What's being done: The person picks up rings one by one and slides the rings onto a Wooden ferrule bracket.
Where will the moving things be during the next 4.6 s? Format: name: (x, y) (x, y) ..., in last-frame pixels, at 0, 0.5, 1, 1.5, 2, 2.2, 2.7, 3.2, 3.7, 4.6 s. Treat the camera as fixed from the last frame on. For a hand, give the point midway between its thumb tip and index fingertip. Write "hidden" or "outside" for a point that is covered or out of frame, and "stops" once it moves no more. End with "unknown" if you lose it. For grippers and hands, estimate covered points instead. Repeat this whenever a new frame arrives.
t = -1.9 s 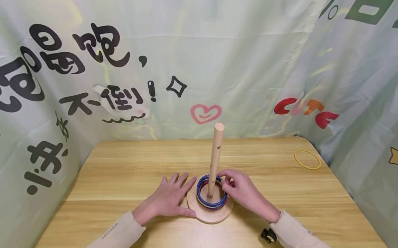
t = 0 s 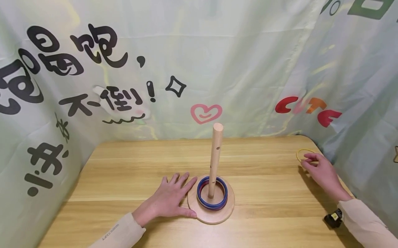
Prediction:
yellow plastic ring: (309, 158) (309, 158) (298, 160) (279, 165) (261, 174) (261, 170) (255, 152) (234, 136) (217, 152) (211, 187)
right hand: (308, 160) (309, 165) (300, 165) (287, 162) (276, 163) (275, 160) (267, 144) (250, 128) (234, 144) (224, 177)

